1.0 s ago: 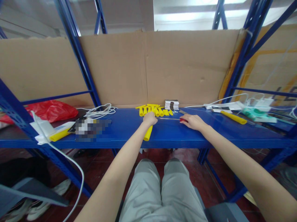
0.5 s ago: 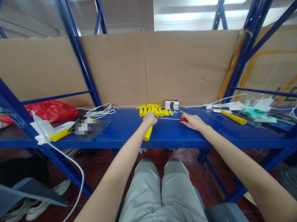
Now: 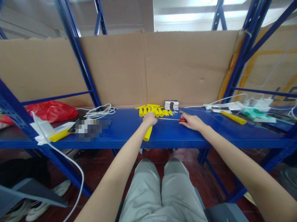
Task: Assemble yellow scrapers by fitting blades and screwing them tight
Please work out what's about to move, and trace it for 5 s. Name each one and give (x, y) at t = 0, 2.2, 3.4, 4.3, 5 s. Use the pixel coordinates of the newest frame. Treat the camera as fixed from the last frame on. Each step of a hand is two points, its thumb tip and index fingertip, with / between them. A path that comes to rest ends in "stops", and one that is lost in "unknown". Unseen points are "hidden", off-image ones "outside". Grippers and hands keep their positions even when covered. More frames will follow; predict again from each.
yellow T-shaped scraper: (149, 131) (152, 130) (148, 123) stops
red-handled screwdriver: (179, 120) (186, 117) stops
left hand: (154, 119)/(152, 117) (159, 121)/(157, 118) stops
right hand: (180, 121)/(181, 119) (186, 118)/(185, 116) (176, 114)/(173, 114) unknown

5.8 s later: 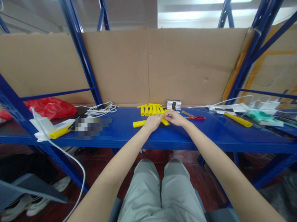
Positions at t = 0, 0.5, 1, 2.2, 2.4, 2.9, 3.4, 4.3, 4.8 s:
yellow T-shaped scraper: (149, 122) (148, 123) (148, 123) (148, 122) (148, 122) (149, 123) (152, 121) (154, 125) (157, 126)
left hand: (160, 119)/(161, 118) (157, 117)/(158, 117) (157, 118)/(158, 117) (158, 118)/(159, 117) (158, 118)/(159, 116) (158, 118)/(158, 116) (157, 118)/(167, 115) (161, 117)/(160, 109) (163, 120)/(164, 115)
right hand: (165, 117)/(164, 119) (166, 117)/(162, 119) (166, 117)/(162, 120) (165, 119)/(165, 118) (166, 116)/(166, 113) (164, 119)/(164, 112) (166, 116)/(167, 110) (182, 115)/(178, 112) (180, 115)/(175, 114)

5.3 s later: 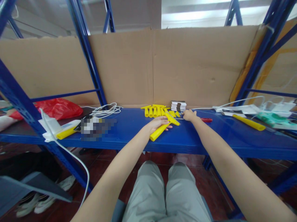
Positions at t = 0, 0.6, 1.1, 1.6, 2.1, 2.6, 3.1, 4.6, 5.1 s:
right hand: (184, 115)/(181, 116) (186, 115)/(182, 114) (185, 116)/(183, 117) (185, 115)/(184, 116) (185, 117)/(183, 117) (183, 118)/(183, 118) (184, 117)/(182, 118) (168, 115)/(169, 116) (168, 116)/(169, 116)

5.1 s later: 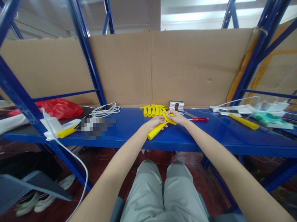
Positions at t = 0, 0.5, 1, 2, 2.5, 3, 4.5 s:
red-handled screwdriver: (194, 119) (194, 119) (194, 119) (193, 119) (193, 118) (192, 113) (188, 114)
left hand: (166, 122)/(167, 119) (166, 122)/(167, 119) (166, 122)/(168, 119) (166, 122)/(168, 118) (166, 122)/(168, 118) (165, 121)/(166, 117) (161, 119)/(161, 114)
right hand: (166, 115)/(167, 116) (166, 116)/(167, 114) (167, 116)/(169, 113) (190, 118)/(192, 119) (192, 117)/(193, 117) (190, 112)/(191, 112) (185, 114)/(186, 113)

